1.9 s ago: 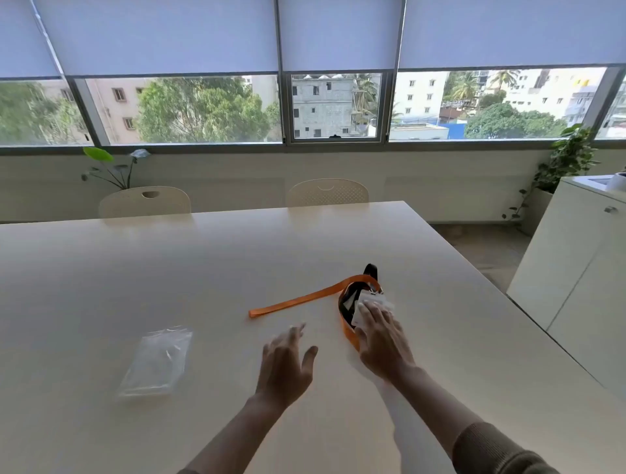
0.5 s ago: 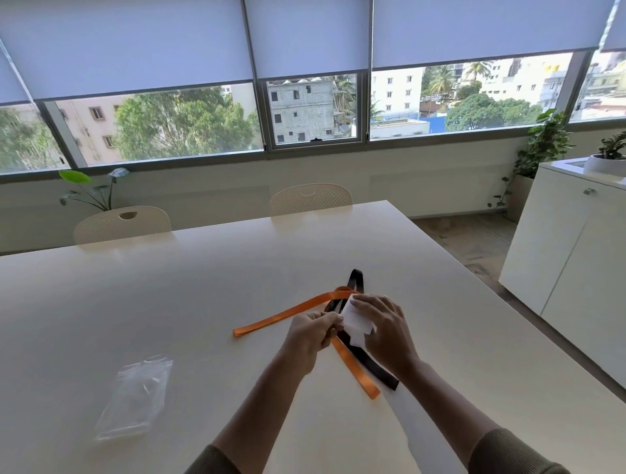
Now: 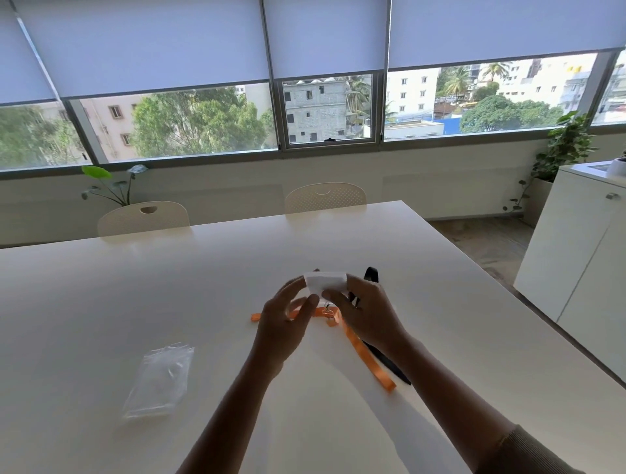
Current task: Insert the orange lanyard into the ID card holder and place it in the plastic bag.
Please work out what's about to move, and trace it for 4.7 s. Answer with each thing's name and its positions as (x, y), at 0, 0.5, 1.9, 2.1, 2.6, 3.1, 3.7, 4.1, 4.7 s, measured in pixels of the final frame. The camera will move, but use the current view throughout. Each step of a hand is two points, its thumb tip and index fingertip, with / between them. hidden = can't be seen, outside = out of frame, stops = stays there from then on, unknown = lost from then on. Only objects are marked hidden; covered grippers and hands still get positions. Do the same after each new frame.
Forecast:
ID card holder with orange lanyard: (326, 283) (290, 284) (280, 302) (277, 305) (291, 317) (279, 313) (266, 311) (297, 329) (276, 319)
left hand: (313, 297)/(313, 277) (276, 290)/(277, 282) (263, 306)/(257, 283) (264, 311)/(259, 286) (273, 323)/(285, 297) (256, 318)/(246, 289) (255, 317)/(239, 295) (278, 341)/(289, 317) (259, 324)/(252, 300)
right hand: (328, 290)/(329, 287) (286, 323)/(291, 303) (291, 322)/(280, 329) (289, 323)/(283, 344) (304, 306)/(284, 336) (295, 322)/(291, 347) (293, 333)/(279, 360) (307, 313)/(283, 350) (294, 336)/(289, 358)

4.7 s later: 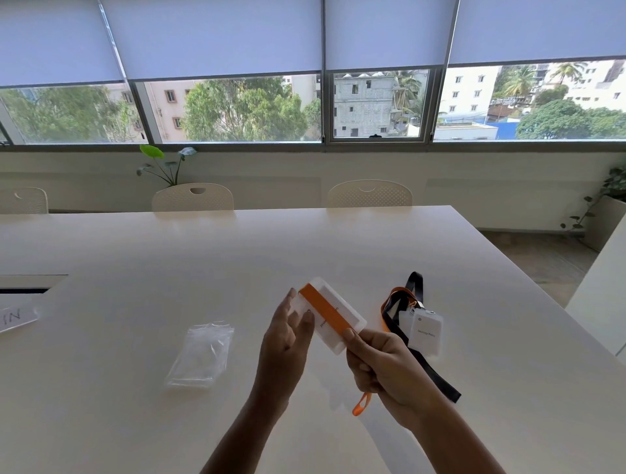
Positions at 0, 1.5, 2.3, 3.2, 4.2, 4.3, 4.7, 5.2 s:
ID card holder with orange lanyard: (329, 314) (342, 328) (341, 325) (340, 317) (332, 304) (332, 307) (327, 311) (317, 326)
clear plastic bag: (202, 355) (202, 355) (211, 349) (213, 353) (296, 316) (296, 318) (306, 321) (310, 328)
left hand: (311, 316)/(303, 291) (322, 340)/(342, 317) (218, 340)/(196, 338) (212, 343)/(179, 310) (290, 318)/(270, 267) (291, 319)/(273, 267) (299, 325)/(283, 272) (315, 328)/(292, 276)
right hand: (346, 334)/(340, 355) (354, 330)/(335, 340) (357, 339)/(341, 342) (358, 331)/(345, 334) (359, 300)/(354, 301) (359, 299)/(353, 300) (347, 291)/(350, 301) (322, 303)/(325, 309)

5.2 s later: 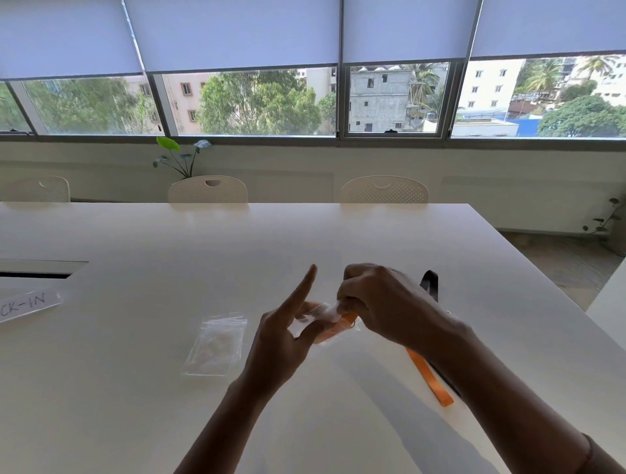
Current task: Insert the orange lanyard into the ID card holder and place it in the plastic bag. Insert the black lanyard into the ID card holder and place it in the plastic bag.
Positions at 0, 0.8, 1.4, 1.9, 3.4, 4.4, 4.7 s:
ID card holder with orange lanyard: (333, 321) (327, 328) (323, 325) (328, 319) (256, 382) (159, 445) (159, 445)
clear plastic bag: (328, 323) (326, 330) (322, 325) (327, 319) (254, 386) (153, 446) (153, 446)
left hand: (331, 323)/(309, 270) (326, 321)/(294, 270) (307, 305)/(291, 279) (305, 305)/(303, 293) (245, 348)/(245, 344) (145, 424)/(138, 411) (227, 395)/(224, 373)
right hand: (339, 298)/(341, 305) (340, 305)/(336, 298) (348, 308)/(350, 303) (351, 304)/(353, 298) (289, 359)/(291, 363) (211, 416)/(217, 410) (291, 374)/(292, 366)

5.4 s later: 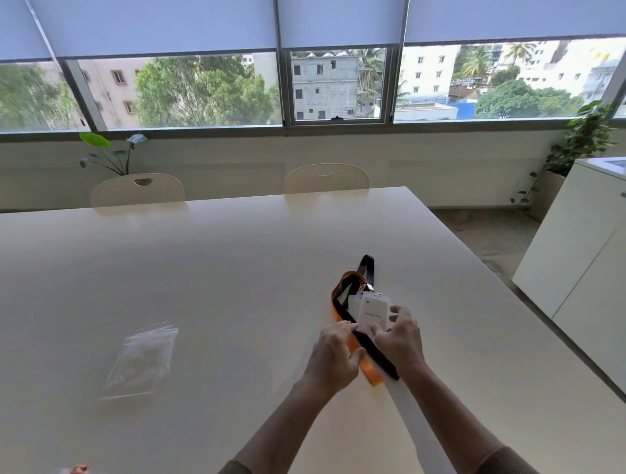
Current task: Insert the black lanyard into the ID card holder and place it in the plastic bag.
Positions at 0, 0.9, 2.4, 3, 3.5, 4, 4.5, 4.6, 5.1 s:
ID card holder with black lanyard: (374, 313) (344, 307) (289, 287) (288, 299) (284, 294) (268, 300) (267, 295) (284, 308) (301, 328)
left hand: (363, 347)/(356, 319) (327, 298)/(329, 293) (270, 285)/(266, 271) (275, 316)/(284, 304) (254, 302)/(240, 271) (252, 299)/(247, 275) (256, 309)/(253, 275) (265, 317)/(272, 285) (266, 338)/(293, 317)
right hand: (374, 327)/(391, 311) (356, 316)/(352, 306) (306, 333)/(285, 334) (302, 314)/(282, 338) (299, 324)/(279, 343) (294, 333)/(273, 358) (295, 334)/(274, 356) (296, 327)/(275, 354) (295, 332)/(283, 368)

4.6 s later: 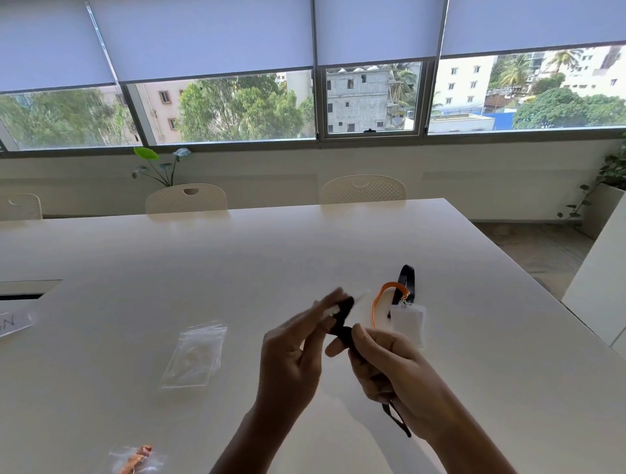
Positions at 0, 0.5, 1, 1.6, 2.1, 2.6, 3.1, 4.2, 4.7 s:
ID card holder with black lanyard: (343, 310) (358, 330) (325, 322) (320, 320) (324, 320) (343, 331) (332, 328) (332, 334) (342, 317)
clear plastic bag: (195, 356) (195, 356) (195, 356) (195, 356) (195, 356) (195, 356) (195, 356) (202, 348) (223, 336)
left hand: (323, 318)/(331, 288) (321, 339)/(349, 320) (297, 314)/(288, 285) (301, 317)/(306, 300) (305, 323)/(315, 303) (321, 344)/(337, 314) (302, 345)/(314, 312) (218, 350)/(167, 328) (229, 332)/(206, 301)
right hand: (355, 328)/(332, 354) (354, 333)/(340, 368) (337, 344)/(320, 362) (329, 350)/(340, 387) (336, 349)/(317, 360) (353, 352)/(330, 359) (348, 345)/(330, 353) (350, 348)/(337, 365) (363, 331)/(352, 336)

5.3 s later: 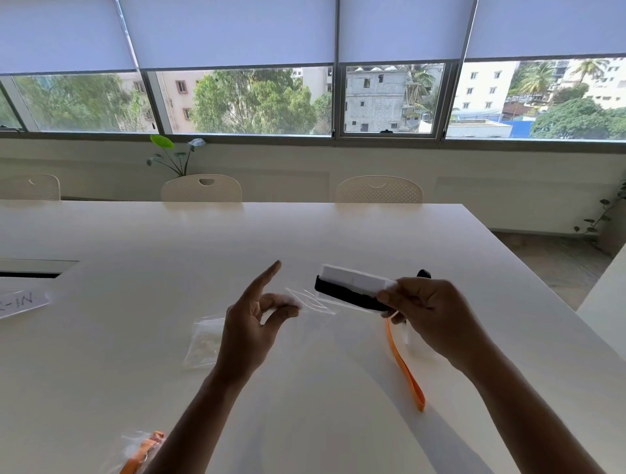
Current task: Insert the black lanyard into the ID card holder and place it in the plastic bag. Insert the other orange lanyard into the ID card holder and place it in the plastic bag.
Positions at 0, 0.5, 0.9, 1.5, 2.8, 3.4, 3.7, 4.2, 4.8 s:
ID card holder with black lanyard: (356, 288) (347, 304) (333, 319) (324, 351) (161, 470) (177, 457) stops
clear plastic bag: (308, 308) (316, 315) (319, 328) (321, 352) (157, 473) (179, 457) stops
ID card holder with orange lanyard: (411, 337) (411, 337) (411, 337) (411, 337) (411, 337) (411, 337) (411, 337) (440, 331) (442, 326)
left hand: (299, 311)/(278, 264) (311, 315)/(297, 267) (323, 323)/(308, 269) (329, 331)/(308, 276) (167, 412)/(160, 393) (222, 387)/(214, 366) (328, 365)/(325, 343) (417, 359)/(409, 341) (409, 356)/(399, 332)
right hand: (384, 292)/(377, 295) (375, 295)/(373, 297) (350, 305)/(352, 305) (336, 319)/(335, 316) (206, 433)/(205, 451) (282, 389)/(281, 395) (378, 346)/(377, 341) (422, 349)/(439, 337) (424, 336)/(436, 326)

